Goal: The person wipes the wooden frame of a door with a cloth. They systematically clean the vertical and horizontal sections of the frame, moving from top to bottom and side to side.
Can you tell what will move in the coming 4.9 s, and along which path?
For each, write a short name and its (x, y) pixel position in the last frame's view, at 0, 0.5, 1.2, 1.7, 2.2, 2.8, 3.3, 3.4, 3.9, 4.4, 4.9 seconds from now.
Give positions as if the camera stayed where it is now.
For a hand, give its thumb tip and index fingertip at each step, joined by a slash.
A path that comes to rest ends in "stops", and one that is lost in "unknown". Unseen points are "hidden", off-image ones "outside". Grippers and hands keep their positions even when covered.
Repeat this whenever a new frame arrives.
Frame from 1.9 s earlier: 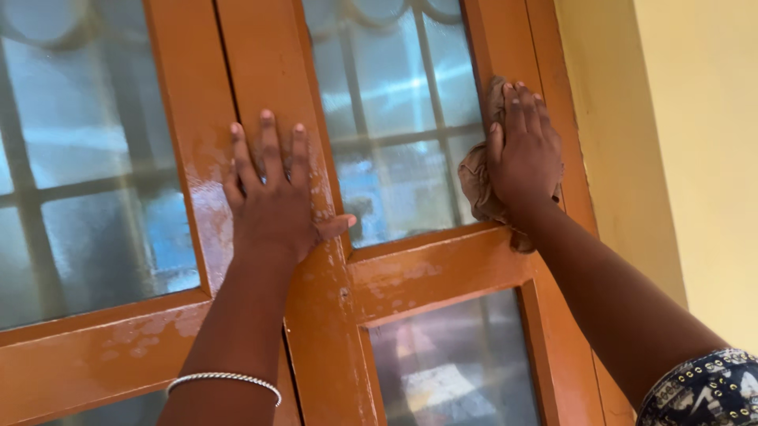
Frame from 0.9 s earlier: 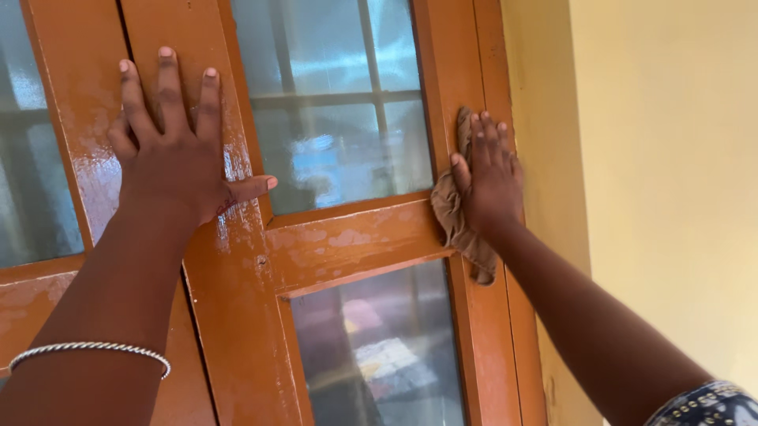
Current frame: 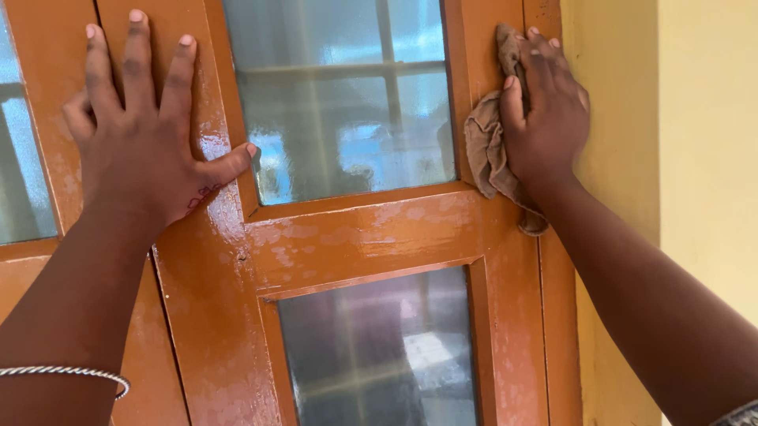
brown cleaning cloth: (493, 144) (468, 207) (284, 252) (314, 268) (471, 181) (471, 163) (477, 197) (476, 194) (473, 230) (478, 274) (452, 256)
left hand: (249, 154)/(182, 43) (245, 140)/(186, 43) (245, 138)/(184, 45) (245, 136)/(183, 57) (239, 138)/(180, 54) (237, 142)/(179, 49) (242, 152)/(165, 75) (243, 154)/(167, 78) (242, 153)/(173, 86) stops
right hand: (515, 81)/(524, 39) (499, 150)/(517, 106) (298, 195)/(307, 143) (306, 212)/(302, 157) (488, 123)/(499, 76) (493, 110)/(484, 79) (494, 150)/(484, 108) (494, 149)/(488, 109) (481, 183)/(468, 156) (466, 230)/(447, 206) (466, 216)/(452, 174)

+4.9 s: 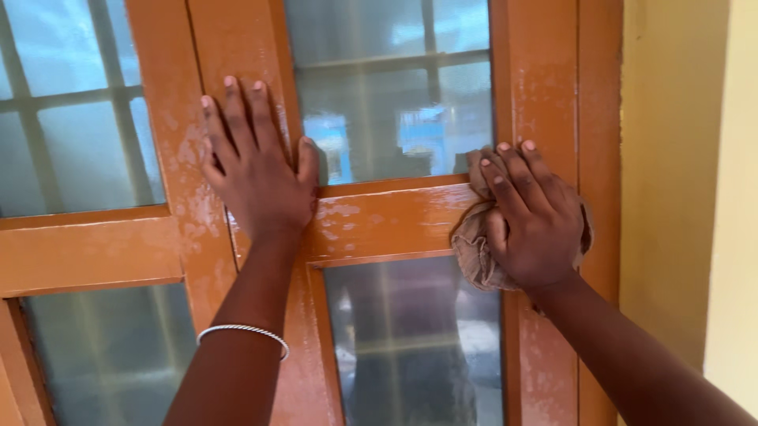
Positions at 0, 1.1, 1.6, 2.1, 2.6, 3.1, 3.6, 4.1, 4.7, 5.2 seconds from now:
brown cleaning cloth: (483, 239) (334, 268) (497, 245) (526, 178) (522, 241) (527, 255) (522, 269) (525, 268) (515, 290) (496, 298)
left hand: (302, 140)/(253, 81) (281, 136)/(259, 97) (287, 142)/(274, 113) (291, 146)/(274, 116) (291, 161)/(271, 120) (306, 173)/(263, 113) (325, 180)/(259, 113) (334, 223)/(268, 144) (320, 223)/(275, 171) (316, 226)/(275, 174)
right hand: (500, 203)/(489, 161) (333, 231)/(311, 183) (509, 206)/(502, 155) (561, 128)/(582, 73) (551, 203)/(555, 150) (552, 216)/(551, 165) (551, 226)/(545, 178) (549, 236)/(549, 186) (546, 255)/(543, 213) (522, 265)/(516, 213)

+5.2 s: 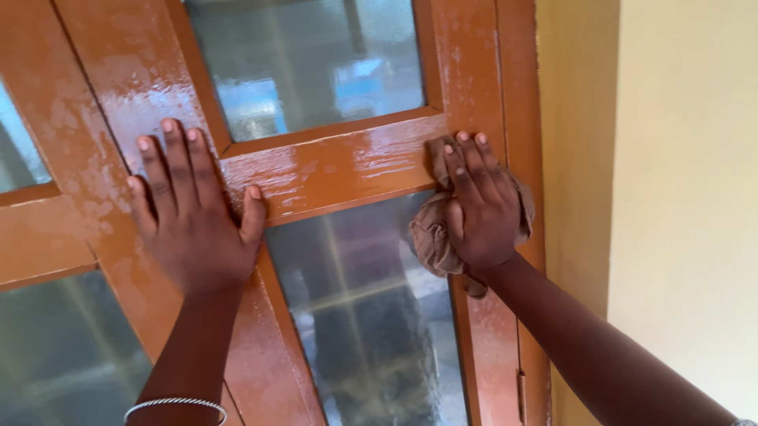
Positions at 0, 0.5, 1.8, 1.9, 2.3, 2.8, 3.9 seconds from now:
brown cleaning cloth: (439, 231) (390, 223) (173, 227) (164, 245) (153, 287) (148, 344) (46, 197)
left hand: (249, 183)/(190, 130) (241, 192)/(193, 137) (70, 186)/(35, 154) (67, 187)/(36, 155) (47, 191)/(26, 156) (22, 205)/(19, 172) outside
right hand: (460, 196)/(450, 146) (403, 180)/(385, 126) (135, 161)/(68, 106) (137, 179)/(72, 127) (143, 235)/(89, 181) (151, 308)/(107, 255) (29, 121)/outside

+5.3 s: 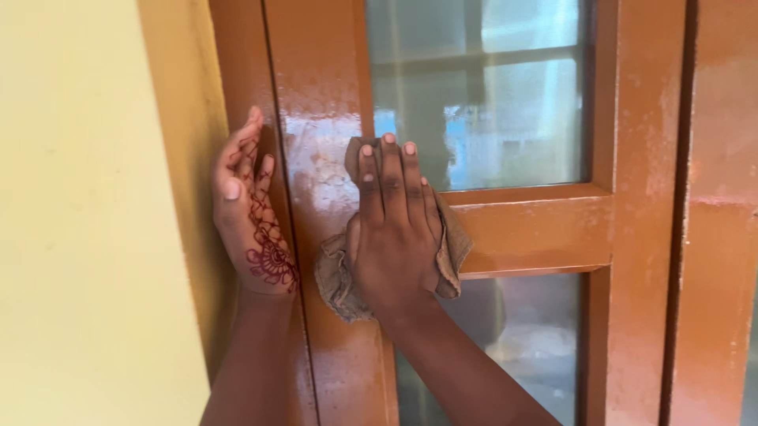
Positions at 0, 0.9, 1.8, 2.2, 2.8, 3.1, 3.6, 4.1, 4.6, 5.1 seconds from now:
brown cleaning cloth: (353, 263) (310, 252) (328, 364) (347, 395) (350, 424) (377, 373) (489, 299) (624, 290) (629, 373) (639, 369)
left hand: (231, 172)/(258, 127) (210, 186)/(253, 138) (369, 205)/(378, 148) (372, 200)/(378, 140) (371, 199)/(376, 140) (369, 192)/(376, 142) (371, 195)/(374, 148) (383, 214)/(369, 146) (365, 214)/(355, 165) (356, 238)/(363, 203)
right hand: (368, 214)/(372, 146) (296, 189)/(267, 133) (300, 342)/(292, 303) (302, 398)/(292, 359) outside/(289, 389) (345, 351)/(330, 298) (470, 265)/(455, 204) (627, 234)/(634, 182) (626, 330)/(630, 280) (614, 343)/(598, 300)

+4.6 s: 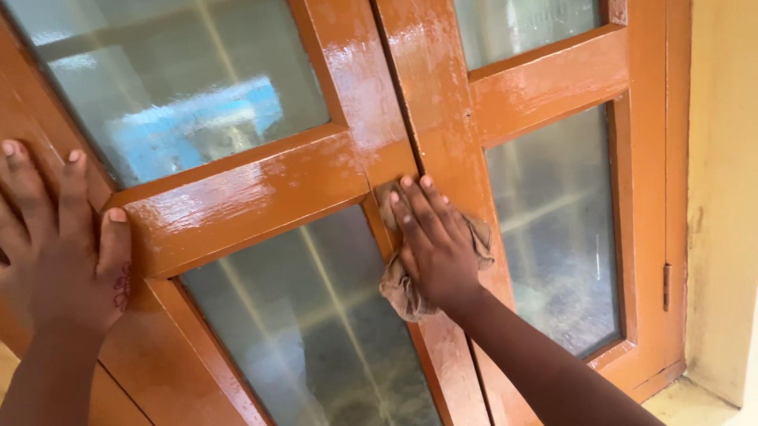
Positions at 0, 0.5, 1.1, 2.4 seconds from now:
brown cleaning cloth: (412, 272) (436, 264) (459, 225) (588, 113)
left hand: (113, 212)/(77, 162) (115, 239)/(107, 201) (400, 161)/(378, 110) (430, 164)/(397, 110)
right hand: (409, 238)/(397, 196) (417, 249)/(397, 218) (455, 180)/(441, 139) (604, 70)/(610, 23)

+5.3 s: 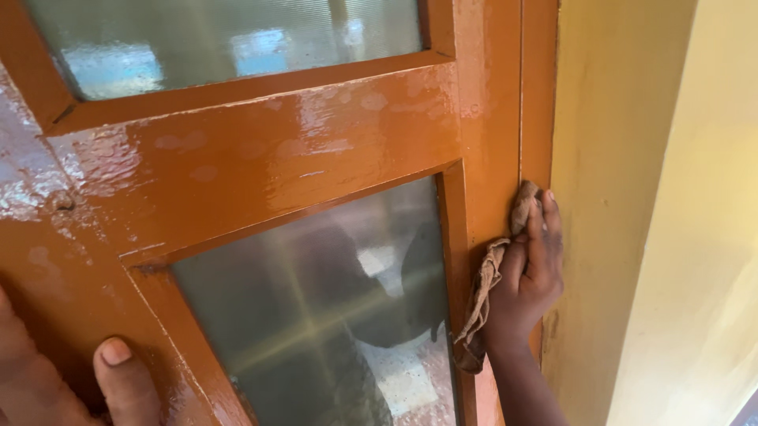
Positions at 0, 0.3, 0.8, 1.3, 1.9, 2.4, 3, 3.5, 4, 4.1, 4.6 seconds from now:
brown cleaning cloth: (495, 270) (493, 273) (490, 262) (435, 197) (65, 301) outside outside outside outside outside outside
left hand: (89, 364)/outside (105, 352)/outside (96, 341)/outside (97, 343)/outside (87, 332)/outside outside outside outside unknown
right hand: (529, 241)/(532, 199) (529, 244)/(534, 203) (529, 246)/(533, 198) (476, 133)/(454, 131) outside unknown

